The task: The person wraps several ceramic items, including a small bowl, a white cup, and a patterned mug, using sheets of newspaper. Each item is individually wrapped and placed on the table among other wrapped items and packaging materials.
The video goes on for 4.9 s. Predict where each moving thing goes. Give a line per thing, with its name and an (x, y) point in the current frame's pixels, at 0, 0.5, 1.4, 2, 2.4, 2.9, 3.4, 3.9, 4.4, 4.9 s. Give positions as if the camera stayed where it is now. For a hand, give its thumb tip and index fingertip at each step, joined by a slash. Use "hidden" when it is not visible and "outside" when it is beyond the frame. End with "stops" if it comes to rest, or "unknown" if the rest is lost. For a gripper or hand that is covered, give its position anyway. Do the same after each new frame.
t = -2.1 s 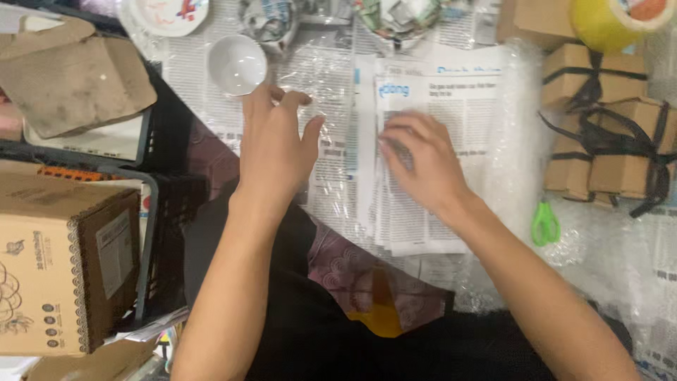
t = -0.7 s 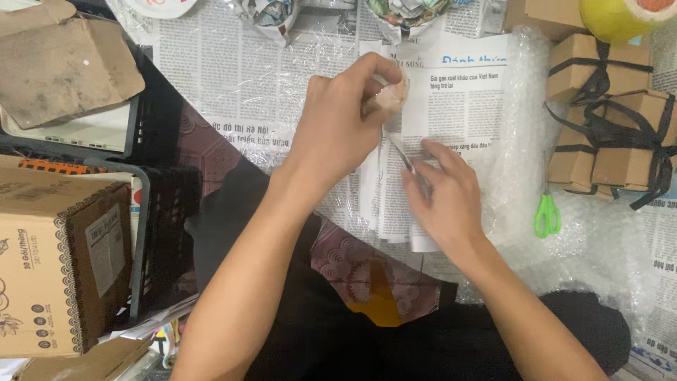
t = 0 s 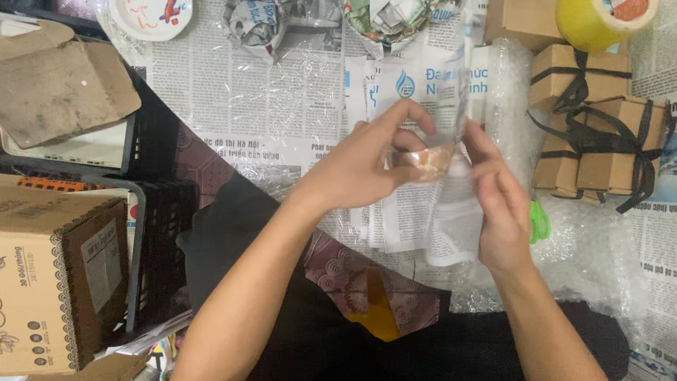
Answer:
small ceramic bowl: (423, 161) (489, 206) (496, 171) (484, 164) (511, 166) (478, 179) (447, 170) (433, 150) (463, 162) hidden
newspaper sheet with 'Ấm lòng' headline: (457, 175) (512, 179) (524, 175) (471, 138) (500, 140) (480, 154) (459, 155) (448, 129) (480, 132) (491, 158)
left hand: (423, 176)/(428, 131) (474, 224)/(481, 188) (447, 212)/(472, 213) (451, 222)/(462, 221) (392, 145)/(394, 101) (451, 236)/(453, 202) (425, 196)/(431, 183) (406, 179)/(417, 156) (446, 206)/(454, 172) (460, 197)/(471, 170)
right hand: (484, 171)/(465, 177) (538, 188)/(531, 171) (576, 183)/(554, 148) (487, 180)/(482, 165) (516, 173)/(506, 157) (477, 190)/(472, 170) (458, 187)/(464, 154) (421, 201)/(451, 152) (458, 177)/(494, 144) (470, 186)/(486, 150)

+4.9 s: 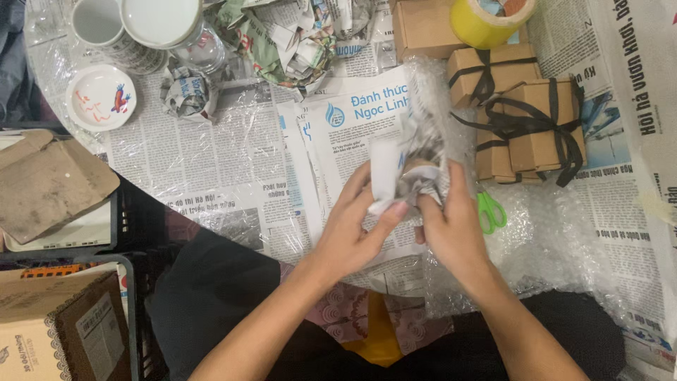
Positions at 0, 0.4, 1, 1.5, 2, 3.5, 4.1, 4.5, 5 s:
newspaper sheet with 'Ấm lòng' headline: (408, 169) (420, 170) (380, 200) (394, 213) (389, 220) (392, 228) (391, 249) (392, 265) (407, 302)
left hand: (403, 209)/(407, 183) (401, 231)/(420, 202) (379, 218)/(380, 173) (377, 207)/(413, 178) (397, 206)/(401, 185) (376, 193)/(402, 197) (386, 224)/(378, 246) (377, 263)/(366, 276) (396, 316)/(376, 304)
right hand: (423, 196)/(431, 160) (422, 196)/(428, 162) (404, 216)/(393, 174) (400, 214)/(407, 178) (403, 223)/(395, 194) (424, 206)/(414, 230) (405, 221)/(412, 251) (420, 246)/(416, 269) (435, 307)/(436, 319)

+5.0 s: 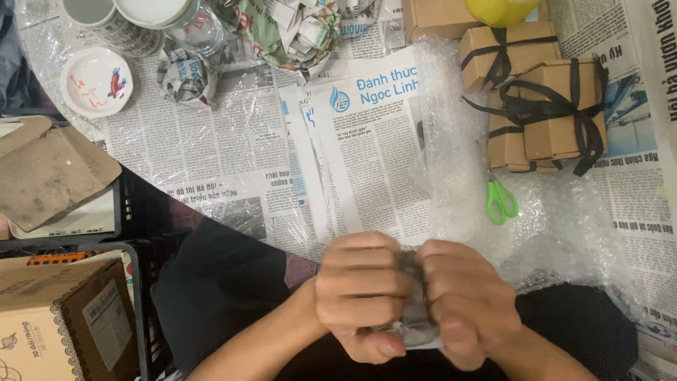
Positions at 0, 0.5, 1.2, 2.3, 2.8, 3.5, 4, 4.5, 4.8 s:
newspaper sheet with 'Ấm lòng' headline: (416, 302) (416, 301) (417, 307) (407, 202) (401, 177) (395, 141) (421, 148) (405, 141) (465, 24)
left hand: (404, 316)/(382, 302) (412, 337)/(388, 315) (427, 371)/(373, 333) (399, 213)/(399, 175) (395, 174)/(384, 143) (381, 149)/(380, 122) (417, 188)/(400, 112) (405, 178)/(402, 156) (385, 161)/(373, 118)
right hand: (446, 309)/(446, 319) (454, 324)/(452, 324) (403, 266)/(378, 247) (433, 195)/(429, 172) (416, 180)/(408, 149) (396, 164)/(410, 110) (424, 174)/(430, 115) (435, 155)/(418, 130) (479, 47)/(464, 43)

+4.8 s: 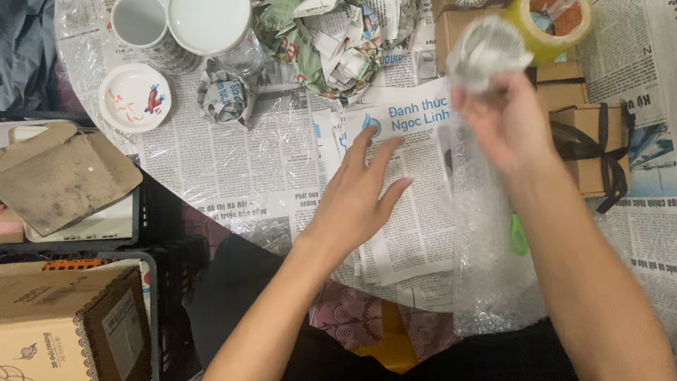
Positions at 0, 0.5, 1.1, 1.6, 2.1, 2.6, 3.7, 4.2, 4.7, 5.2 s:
newspaper sheet with 'Ấm lòng' headline: (488, 55) (483, 29) (483, 29) (483, 29) (483, 29) (483, 29) (483, 29) hidden hidden hidden
small white round dish: (208, 22) (208, 22) (208, 22) (208, 22) hidden hidden hidden (344, 133) (390, 203) (387, 197)
newspaper sheet with 'Đánh thức Ngọc Linh' and Asian Cup headlines: (407, 175) (407, 175) (407, 175) (407, 175) (407, 175) (407, 175) (399, 180) (391, 200) stops
left hand: (408, 183)/(397, 140) (400, 220)/(395, 184) (308, 159)/(296, 151) (274, 161)/(268, 161) (305, 169)/(293, 168) (304, 141)/(293, 134) unknown
right hand: (497, 76)/(481, 70) (476, 72)/(482, 66) (336, 131)/(332, 123) (288, 140)/(284, 124) (359, 184)/(398, 138) (365, 189)/(392, 157) (468, 190)/(458, 167) (445, 178)/(442, 164) (436, 206)/(452, 163) (447, 273)/(420, 241)

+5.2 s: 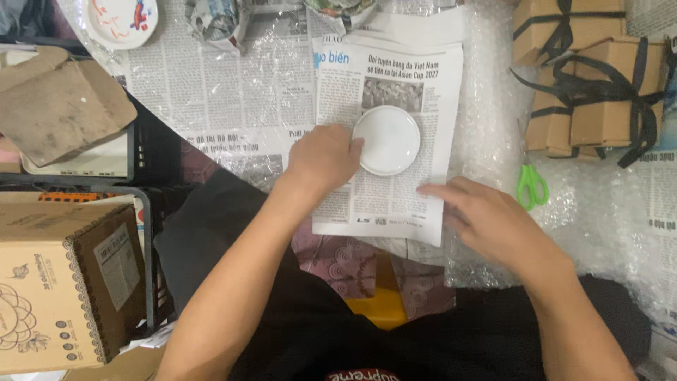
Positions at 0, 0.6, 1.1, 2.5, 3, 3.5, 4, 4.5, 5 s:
small white round dish: (386, 140) (390, 125) (389, 119) (389, 119) (389, 119) (389, 119) (413, 111) (413, 111) (463, 134)
newspaper sheet with 'Đánh thức Ngọc Linh' and Asian Cup headlines: (387, 138) (387, 119) (389, 113) (379, 108) (374, 110) (379, 107) (398, 97) (394, 89) (475, 99)
left hand: (359, 142)/(342, 149) (390, 133)/(368, 137) (364, 146)/(346, 104) (372, 205)/(398, 151) (378, 176)/(370, 139) (368, 153)/(305, 89) (389, 162)/(359, 139) (400, 150)/(399, 132) (428, 175)/(432, 152)
right hand: (445, 226)/(420, 193) (427, 179)/(428, 168) (431, 145)/(433, 144) (410, 164)/(417, 130) (410, 175)/(401, 137) (414, 177)/(401, 141) (417, 173)/(413, 132) (408, 185)/(410, 147) (450, 183)/(443, 158)

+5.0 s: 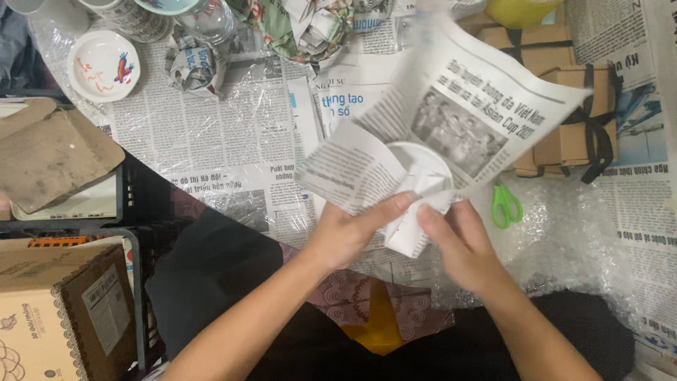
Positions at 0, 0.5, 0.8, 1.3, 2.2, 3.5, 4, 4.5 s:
small white round dish: (419, 169) (433, 167) (433, 166) (439, 167) (415, 172) hidden hidden hidden
newspaper sheet with 'Đánh thức Ngọc Linh' and Asian Cup headlines: (439, 132) (451, 144) (451, 138) (441, 142) (419, 144) (416, 222) (398, 204) (402, 192)
left hand: (402, 204)/(405, 182) (387, 184)/(397, 168) (372, 205)/(389, 136) (396, 202)/(385, 131) (396, 193)/(398, 162) (391, 197)/(396, 188) (402, 222)/(403, 168) (403, 192)/(412, 152)
right hand: (426, 209)/(418, 186) (438, 194)/(420, 186) (432, 191)/(416, 184) (432, 191)/(417, 181) (421, 194)/(410, 188) (432, 229)/(395, 220) (417, 241)/(413, 165) (410, 197)/(405, 169)

